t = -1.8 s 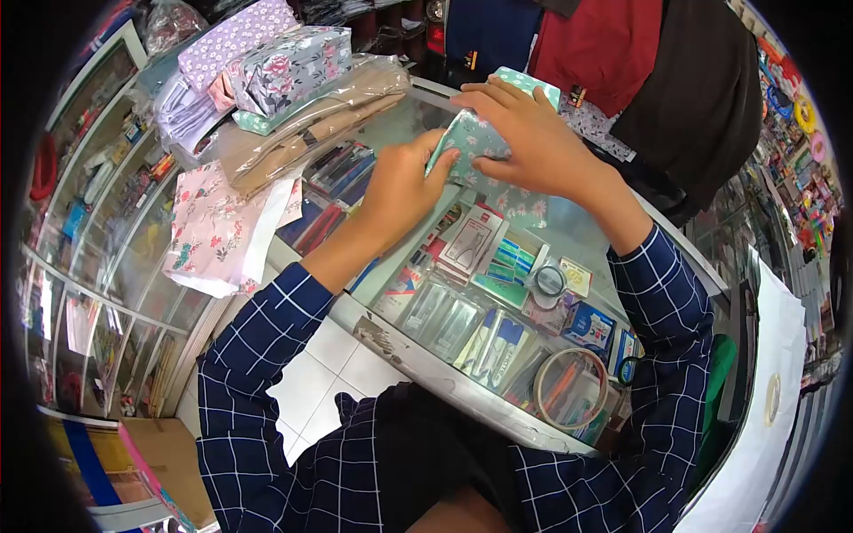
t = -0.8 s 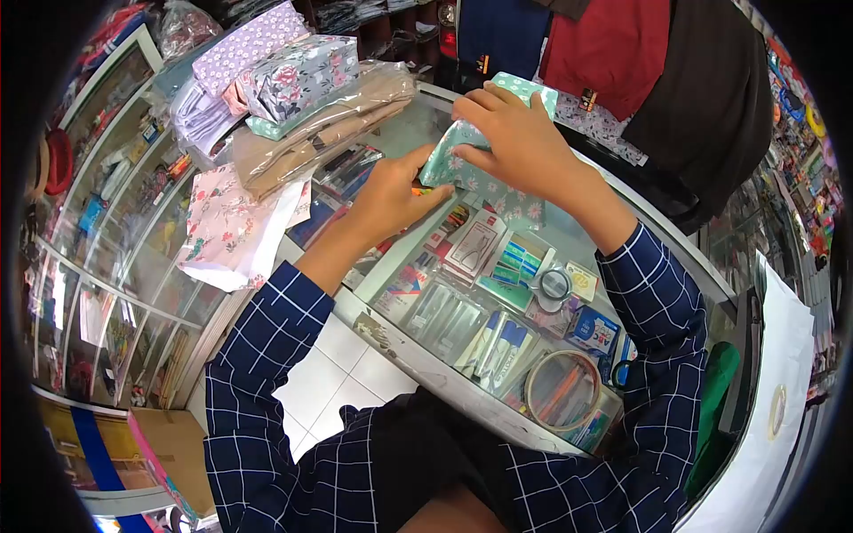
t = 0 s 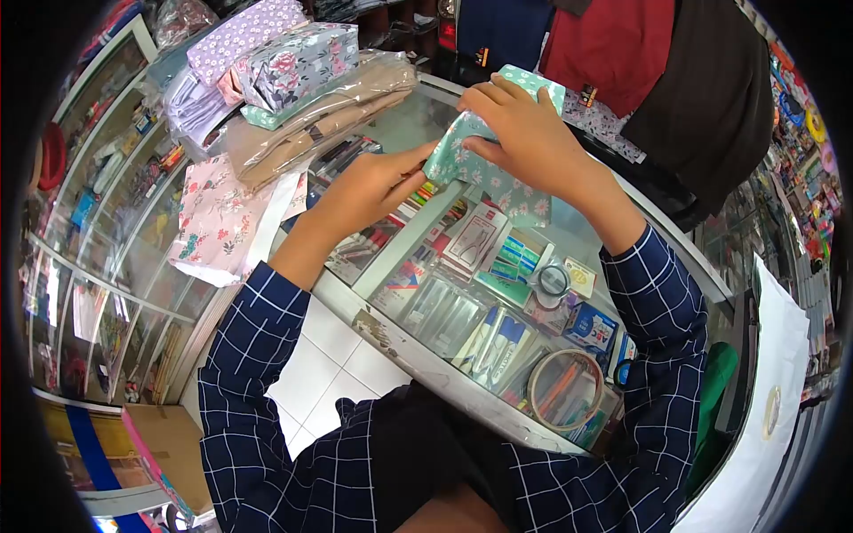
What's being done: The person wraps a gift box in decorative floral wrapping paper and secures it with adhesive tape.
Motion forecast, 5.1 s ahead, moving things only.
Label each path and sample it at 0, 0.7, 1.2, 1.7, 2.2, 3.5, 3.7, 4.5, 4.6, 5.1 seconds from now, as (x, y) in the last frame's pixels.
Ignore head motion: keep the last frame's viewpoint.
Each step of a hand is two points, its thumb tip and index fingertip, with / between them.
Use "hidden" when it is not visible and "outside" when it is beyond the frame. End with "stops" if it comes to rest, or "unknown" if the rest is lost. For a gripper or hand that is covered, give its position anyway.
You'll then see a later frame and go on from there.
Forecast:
gift box in green daisy-print paper: (493, 140) (499, 141) (500, 139) (504, 146) (504, 145) (500, 142) (494, 149) (456, 133) (451, 132) (447, 146)
left hand: (423, 180)/(440, 144) (436, 165)/(426, 160) (461, 153)/(451, 149) (455, 159)/(444, 155) (461, 163)/(447, 159) (441, 185)/(418, 191) (436, 194)/(413, 198) (432, 183)/(412, 98) (429, 156)/(397, 66) (434, 164)/(447, 147)
right hand: (470, 138)/(468, 106) (472, 143)/(469, 102) (474, 143)/(468, 102) (470, 138)/(458, 121) (461, 126)/(459, 125) (459, 157)/(445, 141) (446, 164)/(445, 156) (503, 159)/(507, 122) (500, 145)/(496, 118) (455, 170)/(444, 149)

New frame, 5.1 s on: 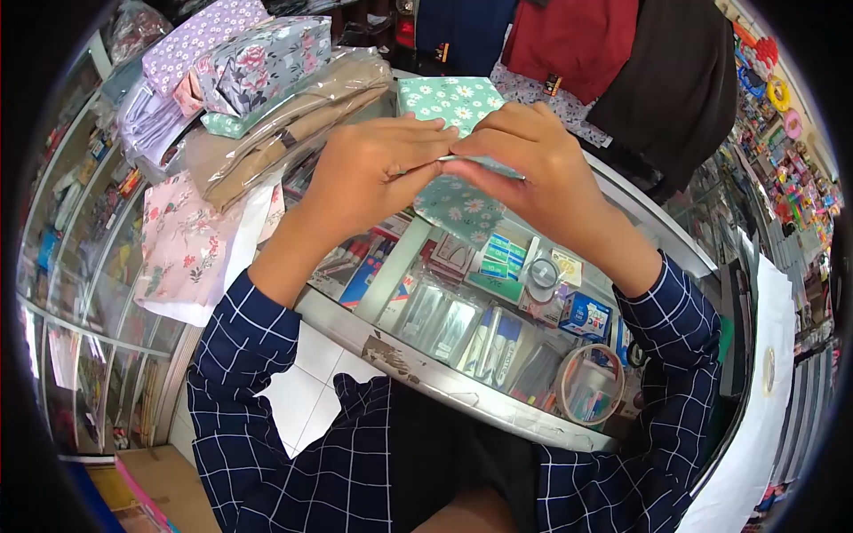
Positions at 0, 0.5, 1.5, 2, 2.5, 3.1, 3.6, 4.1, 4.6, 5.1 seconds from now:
gift box in green daisy-print paper: (456, 144) (464, 150) (478, 137) (478, 142) (471, 143) (478, 137) (464, 129) (445, 122) (479, 113) (512, 147)
left hand: (439, 165)/(453, 146) (444, 168)/(468, 144) (482, 169)/(496, 137) (481, 158)/(479, 126) (465, 177)/(475, 135) (469, 175)/(490, 128) (461, 164)/(457, 119) (428, 145)/(420, 79) (475, 174)/(466, 90) (452, 181)/(422, 119)
right hand: (467, 171)/(458, 147) (513, 171)/(515, 148) (515, 167)/(513, 146) (518, 181)/(509, 168) (507, 174)/(520, 149) (489, 187)/(520, 142) (501, 171)/(528, 125) (498, 213)/(487, 130) (490, 168)/(526, 121) (538, 141)/(539, 112)

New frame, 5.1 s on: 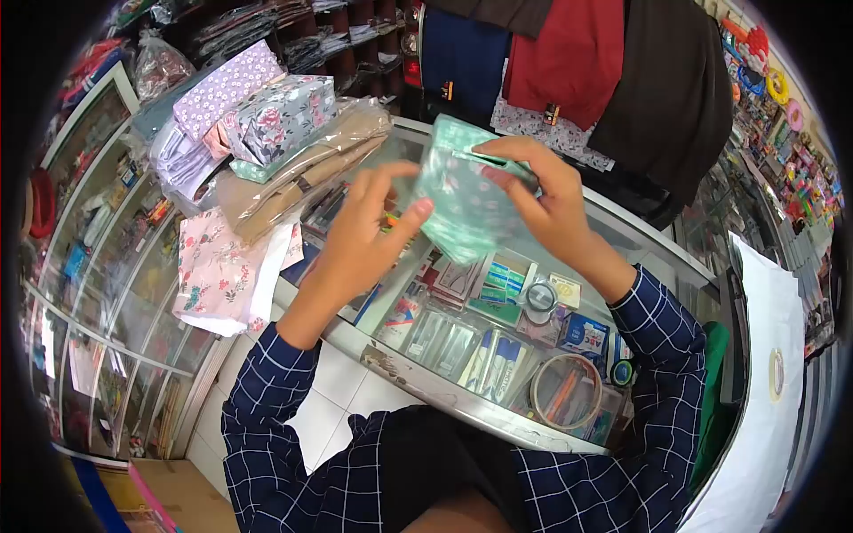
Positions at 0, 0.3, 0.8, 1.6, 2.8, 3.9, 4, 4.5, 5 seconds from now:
gift box in green daisy-print paper: (469, 187) (465, 197) (459, 186) (456, 187) (455, 197) (453, 189) stops
left hand: (428, 217)/(404, 169) (441, 194)/(434, 169) (446, 196)/(448, 182) (455, 211)/(453, 201) (459, 218)/(454, 202) (431, 208)/(459, 193) (420, 208)/(457, 192) (423, 213)/(448, 215) (449, 218)/(463, 171)
right hand: (492, 179)/(488, 155) (477, 182)/(473, 160) (463, 205)/(457, 178) (464, 211)/(454, 184) (468, 201)/(465, 192) (481, 213)/(465, 189) (481, 216)/(464, 191) (497, 216)/(479, 210) (477, 214)/(475, 186)

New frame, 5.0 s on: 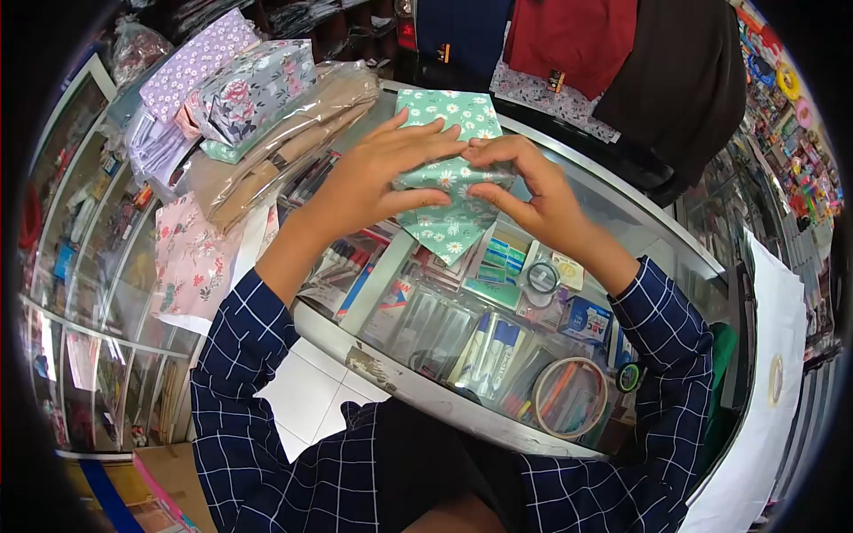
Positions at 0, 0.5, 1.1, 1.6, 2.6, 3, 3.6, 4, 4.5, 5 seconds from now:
gift box in green daisy-print paper: (450, 160) (407, 127) (463, 133) (466, 137) (465, 128) (471, 135) (523, 231) (513, 252) (531, 349) (531, 349)
roll of clear tape: (569, 397) (569, 397) (569, 397) (569, 397) (569, 397) (569, 397) (568, 397) (567, 391) (576, 436) (576, 451)
left hand: (443, 199)/(460, 144) (387, 179)/(368, 104) (446, 189)/(443, 135) (458, 188)/(436, 134) (447, 173)/(441, 103) (462, 175)/(453, 113) (476, 238)/(479, 178) (474, 234)/(499, 187) (468, 398)/(486, 361) (475, 453)/(473, 438)
right hand: (476, 195)/(475, 163) (458, 236)/(458, 139) (476, 196)/(485, 179) (492, 172)/(508, 107) (481, 181)/(492, 117) (488, 183)/(488, 117) (596, 429)/(575, 395) (587, 445)/(586, 438) (580, 496)/(572, 489) (574, 513)/(570, 505)

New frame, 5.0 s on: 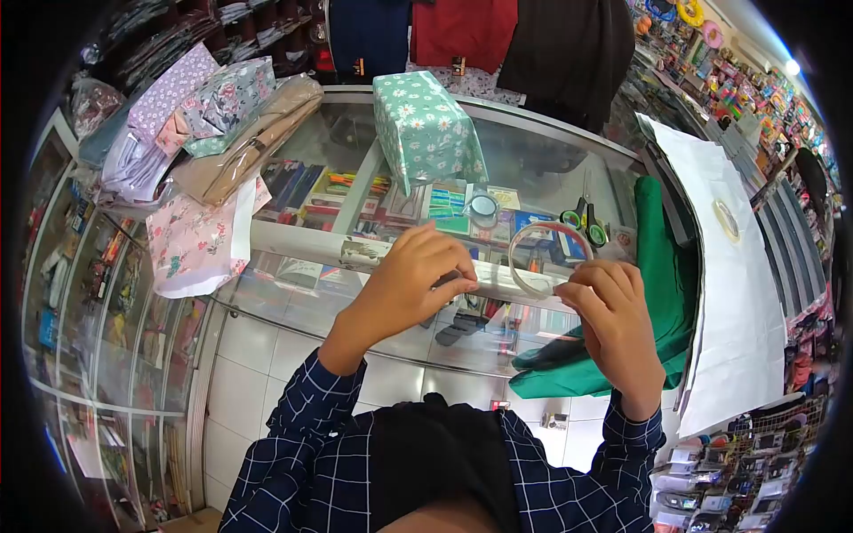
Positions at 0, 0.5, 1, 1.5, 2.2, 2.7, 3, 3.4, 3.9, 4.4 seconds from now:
roll of clear tape: (549, 259) (537, 243) (537, 221) (524, 223) stops
black and green scissors: (584, 213) (584, 213) (584, 213) (592, 213) (514, 373) (481, 323) (483, 320) (500, 296) (616, 262) (604, 228)
left hand: (469, 289)/(462, 277) (426, 318)/(419, 308) (433, 362)/(423, 349) (451, 353)/(434, 346) (416, 355)/(399, 331) (409, 350)/(389, 330) (408, 346)/(385, 327) (331, 309)/(328, 299) (282, 238)/(320, 283) (277, 169)/(309, 243)
right hand: (579, 310)/(566, 288) (536, 275)/(548, 253) (542, 246)/(542, 231) (597, 228)/(607, 223) (549, 421)/(511, 397) (520, 357)/(476, 357) (519, 357)/(481, 358) (562, 284)/(501, 342) (607, 288)/(626, 258) (388, 249)/(361, 244)

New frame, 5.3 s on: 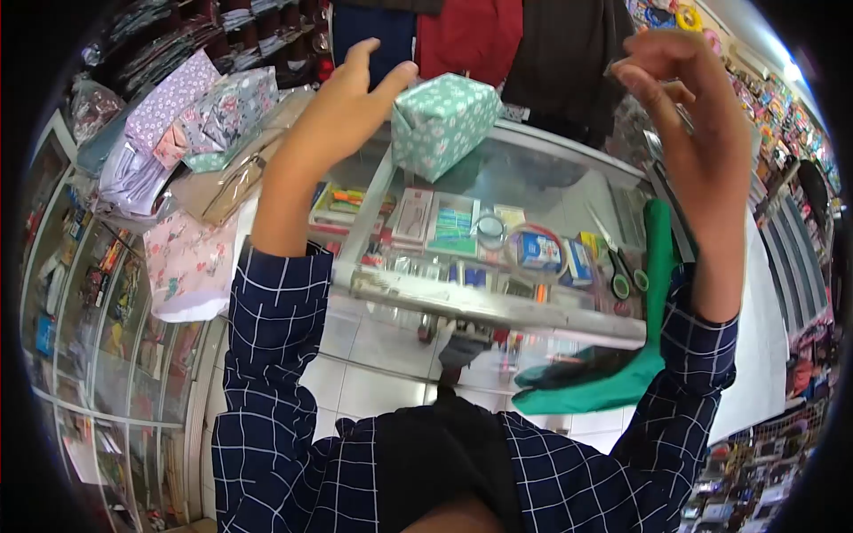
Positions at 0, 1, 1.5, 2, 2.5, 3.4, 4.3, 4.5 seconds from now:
small piece of clear tape: (612, 67) (503, 57) (474, 58) (471, 60) (520, 72) (521, 48) (534, 77) (533, 78)
left hand: (412, 69)/(372, 41) (445, 161)/(443, 109) (431, 178)/(442, 117) (440, 156)/(436, 118) (430, 154)/(433, 117) (446, 158)/(445, 117) (436, 161)/(444, 120) (437, 159)/(442, 120)
right hand: (634, 71)/(630, 48) (501, 142)/(491, 72) (460, 152)/(466, 83) (464, 140)/(470, 96) (526, 87)/(540, 37) (493, 145)/(513, 72) (547, 114)/(550, 45) (557, 89)/(536, 48)

